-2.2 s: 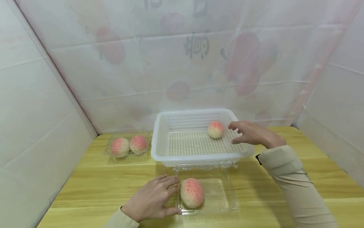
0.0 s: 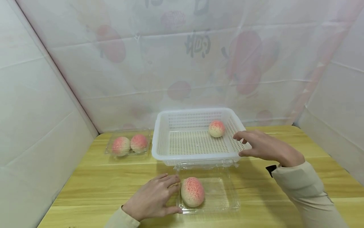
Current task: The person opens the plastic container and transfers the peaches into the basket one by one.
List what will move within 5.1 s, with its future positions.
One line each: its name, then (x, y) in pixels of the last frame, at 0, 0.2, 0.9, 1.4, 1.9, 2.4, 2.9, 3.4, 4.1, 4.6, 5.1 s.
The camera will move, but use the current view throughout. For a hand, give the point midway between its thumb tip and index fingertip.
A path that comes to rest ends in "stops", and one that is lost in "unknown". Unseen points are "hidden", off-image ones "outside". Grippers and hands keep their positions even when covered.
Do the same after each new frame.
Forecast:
right hand: (243, 148) (242, 150) (244, 160) (245, 165) (245, 171) (245, 178) (240, 179) (236, 181) (227, 185) (219, 186) (211, 188)

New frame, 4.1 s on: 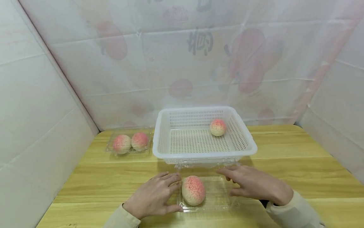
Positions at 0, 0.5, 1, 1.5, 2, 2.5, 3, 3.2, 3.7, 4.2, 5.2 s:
pink and cream peach: (193, 191) (193, 191) (193, 191) (193, 191) (193, 191) (199, 190) (208, 190) (209, 191) (211, 191) (212, 188) (219, 185)
right hand: (228, 184) (220, 185) (212, 187) (207, 191) (200, 196) (203, 197) (212, 197) (213, 198) (213, 200) (216, 199) (222, 194)

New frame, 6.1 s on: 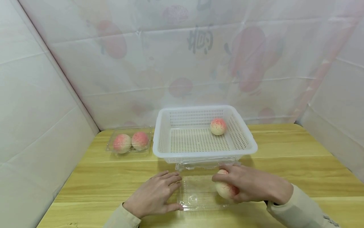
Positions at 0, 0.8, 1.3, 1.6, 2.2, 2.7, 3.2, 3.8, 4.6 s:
pink and cream peach: (227, 184) (237, 187) (242, 189) (246, 188) (253, 179) (256, 172) (256, 160) (250, 148) (238, 136)
right hand: (231, 194) (239, 195) (245, 198) (249, 197) (255, 186) (258, 176) (258, 163) (252, 152) (241, 139)

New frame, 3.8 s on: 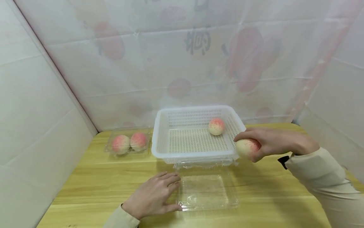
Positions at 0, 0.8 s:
pink and cream peach: (248, 147) (236, 136)
right hand: (250, 151) (239, 139)

